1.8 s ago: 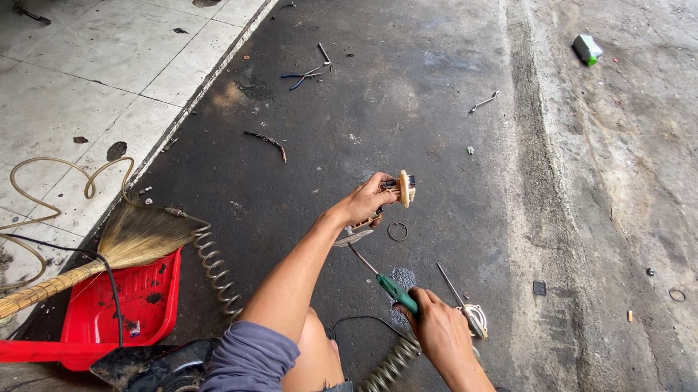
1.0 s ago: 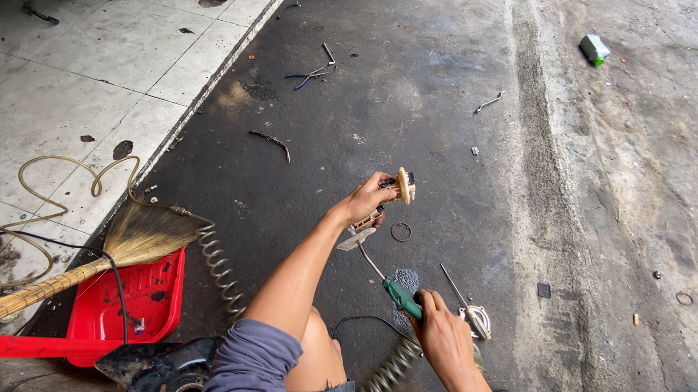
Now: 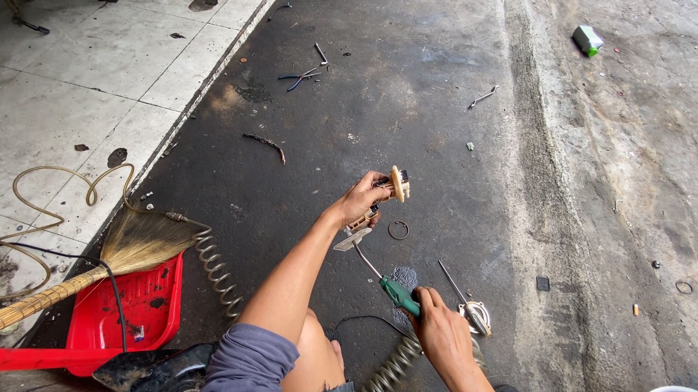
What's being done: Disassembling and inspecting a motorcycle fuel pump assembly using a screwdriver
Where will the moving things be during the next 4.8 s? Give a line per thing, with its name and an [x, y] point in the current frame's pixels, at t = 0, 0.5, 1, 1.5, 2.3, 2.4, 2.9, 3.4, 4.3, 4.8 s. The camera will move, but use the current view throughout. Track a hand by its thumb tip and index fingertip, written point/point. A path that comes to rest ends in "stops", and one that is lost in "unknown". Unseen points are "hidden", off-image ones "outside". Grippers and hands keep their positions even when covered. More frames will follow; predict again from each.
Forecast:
beige plastic fuel pump assembly: [377, 200] [378, 204] [378, 205] [371, 210] [426, 231] [434, 236] [467, 246] [477, 255] [489, 276] [473, 282]
green air blow gun on coiled hose: [398, 294] [435, 277] [446, 263] [427, 253] [418, 337] [434, 328] stops
left hand: [388, 189]/[390, 183] [386, 195]/[392, 185] [387, 196]/[390, 189] [383, 192]/[378, 190] [421, 216]/[442, 193] [428, 220]/[451, 198] [458, 253]/[477, 216] [468, 266]/[479, 222] [478, 279]/[492, 240] [463, 287]/[483, 249]
right hand: [406, 308]/[422, 294] [424, 294]/[433, 293] [431, 281]/[446, 277] [420, 271]/[437, 269] [415, 352]/[428, 332] [417, 325]/[427, 311] [438, 291]/[450, 268] [445, 295]/[456, 264] [456, 297]/[454, 288] [445, 297]/[449, 282]

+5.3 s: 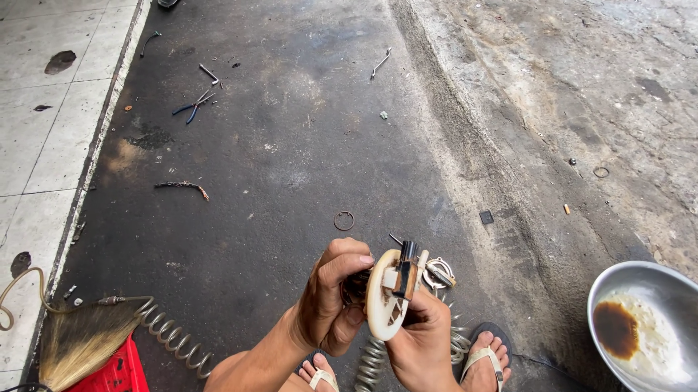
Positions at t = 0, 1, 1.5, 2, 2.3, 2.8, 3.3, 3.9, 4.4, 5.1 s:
beige plastic fuel pump assembly: [380, 294] [365, 229] [367, 225] [369, 221] [369, 221] [376, 224] [382, 247] [397, 299] [396, 306] [400, 261]
left hand: [364, 305]/[371, 262] [356, 237]/[361, 206] [354, 229]/[360, 201] [356, 225]/[362, 198] [355, 225]/[362, 198] [360, 233]/[368, 201] [367, 244]/[380, 211] [372, 283]/[393, 252] [373, 291]/[391, 260] [378, 261]/[390, 233]
right hand: [376, 315]/[372, 300] [388, 299]/[396, 290] [389, 286]/[387, 270] [396, 291]/[393, 267] [399, 290]/[393, 260] [404, 284]/[395, 265] [403, 295]/[396, 276] [401, 326]/[412, 300] [394, 337]/[409, 315] [389, 311]/[399, 301]

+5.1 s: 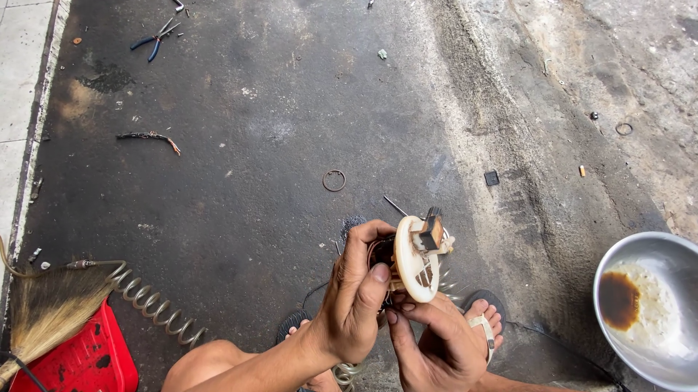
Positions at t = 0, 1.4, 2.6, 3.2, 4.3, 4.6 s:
beige plastic fuel pump assembly: [408, 264] [397, 255] [406, 248] [409, 245] [405, 245] [399, 241]
left hand: [381, 271]/[397, 231] [380, 249]/[383, 229] [391, 252]/[391, 224] [400, 255]/[398, 221] [393, 248]/[398, 222] [389, 243]/[390, 215]
right hand: [392, 316]/[404, 309] [376, 336]/[424, 294] [376, 318]/[415, 286] [389, 293]/[391, 286] [388, 300]/[387, 284] [387, 296]/[390, 272]

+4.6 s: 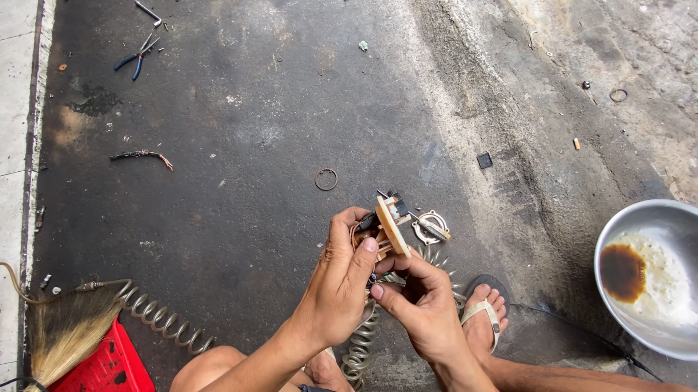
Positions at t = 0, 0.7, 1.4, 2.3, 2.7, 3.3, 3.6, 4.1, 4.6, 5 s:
beige plastic fuel pump assembly: [383, 240] [368, 253] [378, 250] [362, 256] [343, 251] [333, 252] [334, 253] [337, 256] [338, 253] [334, 244]
left hand: [368, 243]/[370, 214] [356, 232]/[359, 215] [366, 236]/[366, 218] [342, 228]/[368, 210] [322, 220]/[356, 201] [311, 222]/[346, 202] [312, 224]/[348, 203] [315, 233]/[348, 199] [321, 227]/[346, 204] [314, 221]/[334, 195]
right hand: [377, 295]/[379, 270] [372, 290]/[371, 270] [377, 301]/[381, 287] [401, 311]/[406, 277] [389, 315]/[391, 280] [381, 299]/[368, 286] [379, 291]/[369, 284] [369, 295]/[365, 285] [371, 291]/[367, 282] [386, 296]/[366, 275]

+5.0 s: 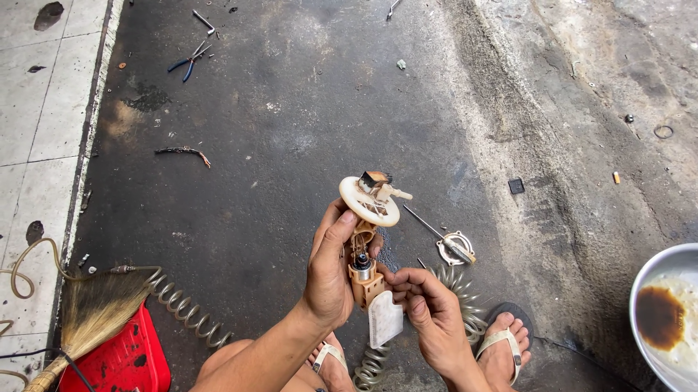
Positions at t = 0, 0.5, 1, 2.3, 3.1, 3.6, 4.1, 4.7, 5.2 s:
beige plastic fuel pump assembly: [365, 245] [364, 247] [374, 259] [389, 271] [361, 246] [349, 241] stops
left hand: [351, 219]/[371, 197] [347, 221]/[372, 195] [352, 247]/[393, 212] [363, 218]/[422, 236] [316, 203]/[382, 196] [301, 204]/[368, 191] [302, 200]/[362, 195] [339, 213]/[360, 186] [360, 238]/[366, 195]
right hand: [411, 300]/[391, 280] [406, 312]/[389, 280] [424, 307]/[396, 277] [417, 299]/[432, 261] [403, 297]/[399, 263] [358, 353]/[366, 296] [355, 345]/[358, 309] [364, 346]/[365, 312] [382, 340]/[380, 282]

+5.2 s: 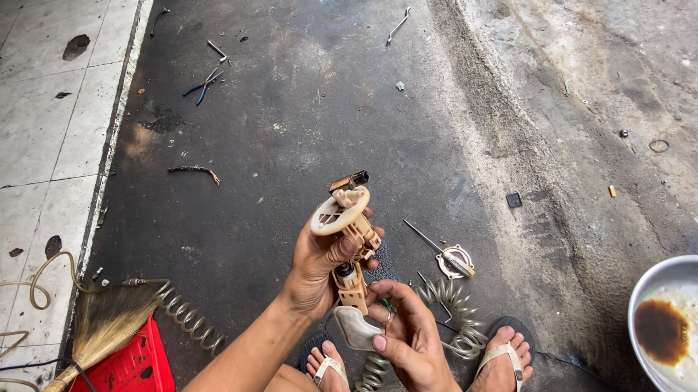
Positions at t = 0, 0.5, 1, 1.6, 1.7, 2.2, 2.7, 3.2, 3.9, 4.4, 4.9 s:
beige plastic fuel pump assembly: [348, 248] [354, 254] [350, 247] [359, 251] [359, 249] [343, 236] [315, 235] [302, 276] [315, 277] [316, 276] [324, 307]
long screwdriver: [442, 250] [442, 250] [442, 250] [442, 250] [442, 250] [442, 250] [442, 250] [442, 257] [449, 304] [455, 346] [366, 336]
left hand: [353, 243]/[360, 205] [372, 254]/[372, 225] [353, 242]/[364, 202] [375, 266]/[372, 228] [375, 262]/[374, 227] [325, 212]/[363, 210] [316, 212]/[330, 221] [300, 267]/[314, 258] [312, 269]/[327, 258] [325, 278]/[321, 259] [328, 302]/[324, 290]
right hand: [377, 344]/[375, 288] [377, 335]/[373, 284] [364, 326]/[368, 283] [363, 315]/[366, 276] [362, 316]/[366, 275] [357, 322]/[361, 278] [443, 245]/[451, 224] [450, 273]/[453, 262] unknown

